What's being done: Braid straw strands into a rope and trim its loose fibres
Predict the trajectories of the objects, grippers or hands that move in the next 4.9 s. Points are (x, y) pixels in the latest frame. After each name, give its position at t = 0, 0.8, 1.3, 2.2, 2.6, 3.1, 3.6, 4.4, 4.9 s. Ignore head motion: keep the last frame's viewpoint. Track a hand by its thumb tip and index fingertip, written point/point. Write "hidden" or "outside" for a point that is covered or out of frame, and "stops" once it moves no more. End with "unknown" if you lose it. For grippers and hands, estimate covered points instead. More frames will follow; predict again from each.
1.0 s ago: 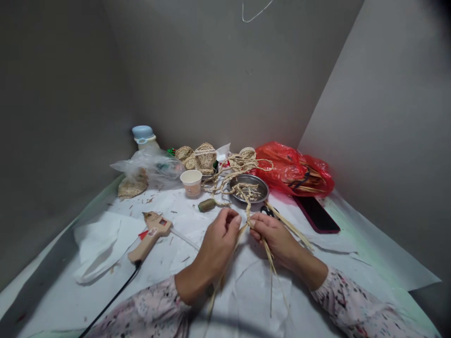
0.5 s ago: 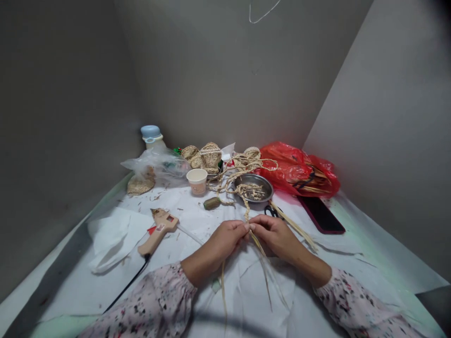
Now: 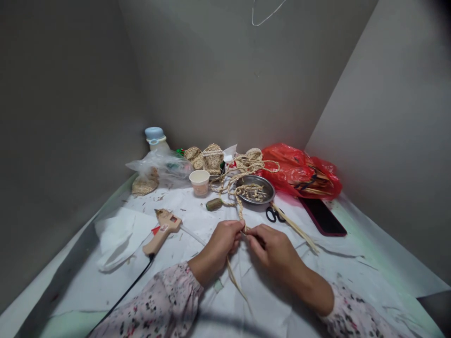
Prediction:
flat straw strand: (297, 227) (291, 223) (302, 209) (248, 259) (239, 275) (242, 270) (240, 268) (251, 271) (240, 259)
left hand: (247, 221)/(241, 234) (246, 219)/(245, 230) (246, 221)/(245, 232) (248, 222)/(243, 234) (252, 224)/(247, 235) (253, 226)/(248, 237) (252, 228)/(249, 239) (249, 232)/(246, 241) (247, 229)/(247, 236)
right hand: (252, 238)/(246, 240) (289, 224)/(295, 222) (299, 209)/(296, 214) (258, 261)/(244, 256) (272, 243)/(263, 232) (253, 231)/(251, 231) (254, 229)/(253, 231) (256, 232)/(253, 233) (278, 220)/(276, 226)

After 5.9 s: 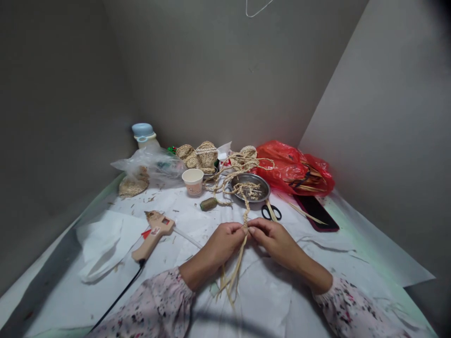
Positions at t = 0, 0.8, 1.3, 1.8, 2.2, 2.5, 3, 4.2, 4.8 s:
braided straw rope: (247, 215) (248, 216) (253, 214) (256, 211) (256, 212) (258, 211) (253, 213) (239, 215) (239, 212)
flat straw strand: (238, 263) (231, 272) hidden hidden hidden hidden hidden hidden hidden
left hand: (251, 230)/(247, 242) (250, 232)/(244, 244) (244, 228)/(243, 240) (252, 243)/(252, 250) (254, 247)/(257, 253) (259, 249)/(259, 256) (251, 229)/(256, 240) (243, 223)/(237, 238) (244, 221)/(243, 233)
right hand: (252, 230)/(244, 230) (251, 232)/(246, 233) (254, 228)/(250, 232) (254, 222)/(254, 228) (255, 221)/(254, 229) (257, 219)/(257, 227) (252, 223)/(253, 230) (246, 241)/(239, 241) (270, 210)/(268, 211)

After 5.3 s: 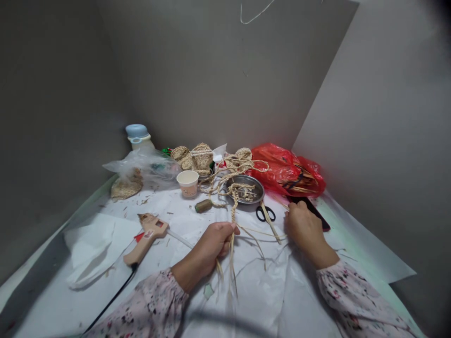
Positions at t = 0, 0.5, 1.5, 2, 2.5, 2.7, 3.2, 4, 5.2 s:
braided straw rope: (234, 213) (234, 213) (229, 212) (230, 212) (230, 212) (235, 214) (241, 218) (244, 218) (251, 212)
split straw strip: (290, 208) (289, 207) (257, 268) (248, 270) (248, 273) (240, 273) (232, 281) hidden hidden
left hand: (237, 225)/(237, 235) (239, 225)/(237, 237) (235, 223)/(236, 231) (236, 223)/(232, 236) (239, 223)/(237, 236) (242, 226)/(241, 237) (244, 232)/(245, 243) (242, 234)/(239, 246) (246, 244)/(248, 252)
right hand: (290, 213)/(292, 214) (286, 211)/(290, 212) (248, 240)/(239, 220) (245, 248)/(234, 223) (241, 241)/(233, 223) (245, 231)/(237, 229) (245, 233)/(244, 232) (244, 233)/(241, 238) (246, 225)/(247, 233)

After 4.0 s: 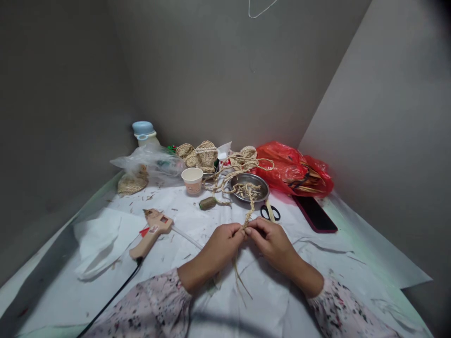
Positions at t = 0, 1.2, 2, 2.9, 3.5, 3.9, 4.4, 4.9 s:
braided straw rope: (249, 216) (256, 210) (252, 213) (239, 213) (237, 212) (245, 215) (250, 217) (254, 214)
left hand: (247, 232)/(244, 244) (251, 241)/(252, 251) (251, 228)/(253, 243) (243, 223)/(240, 238) (242, 220)/(240, 232) (248, 228)/(246, 242) (246, 236)/(243, 246) (245, 234)/(247, 245)
right hand: (249, 231)/(246, 236) (252, 222)/(252, 230) (250, 227)/(250, 234) (247, 237)/(240, 235) (259, 223)/(252, 223) (246, 229)/(243, 239) (249, 233)/(245, 239) (252, 228)/(251, 232)

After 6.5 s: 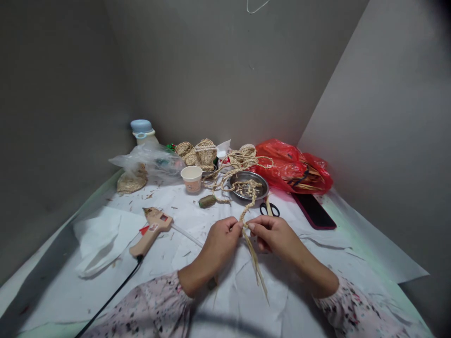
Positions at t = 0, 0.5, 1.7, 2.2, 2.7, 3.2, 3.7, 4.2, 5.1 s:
braided straw rope: (244, 213) (238, 211) (230, 206) (235, 207) (239, 209) stops
long flat straw strand: (268, 207) (268, 207) (282, 207) (261, 275) (254, 277) stops
left hand: (243, 224)/(241, 237) (247, 221)/(238, 236) (237, 215)/(238, 225) (243, 219)/(241, 231) (245, 223)/(242, 235) (245, 223)/(245, 235) (244, 224)/(245, 234) (243, 224)/(246, 234) (245, 222)/(241, 236)
right hand: (249, 224)/(246, 232) (247, 239)/(240, 235) (284, 208)/(282, 209) (247, 235)/(244, 240) (249, 238)/(249, 243) (245, 230)/(246, 239) stops

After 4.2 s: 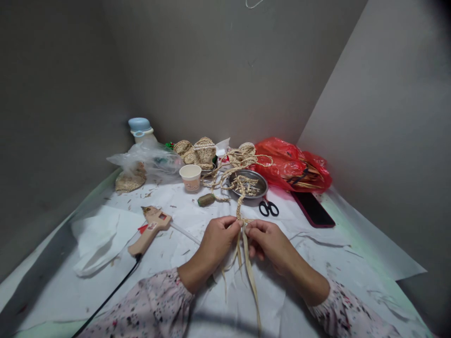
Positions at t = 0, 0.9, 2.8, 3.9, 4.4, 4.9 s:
braided straw rope: (239, 209) (237, 209) (232, 207) (243, 211) (227, 203) (228, 204)
long flat straw strand: (252, 277) (254, 277) (241, 270) (254, 281) (235, 245) (237, 245)
left hand: (242, 222)/(245, 232) (244, 220)/(240, 234) (239, 219)/(234, 232) (247, 227)/(242, 241) (237, 215)/(231, 227) (238, 215)/(233, 227)
right hand: (244, 228)/(245, 237) (243, 230)/(245, 234) (336, 214)/(331, 209) (254, 231)/(254, 227) unknown

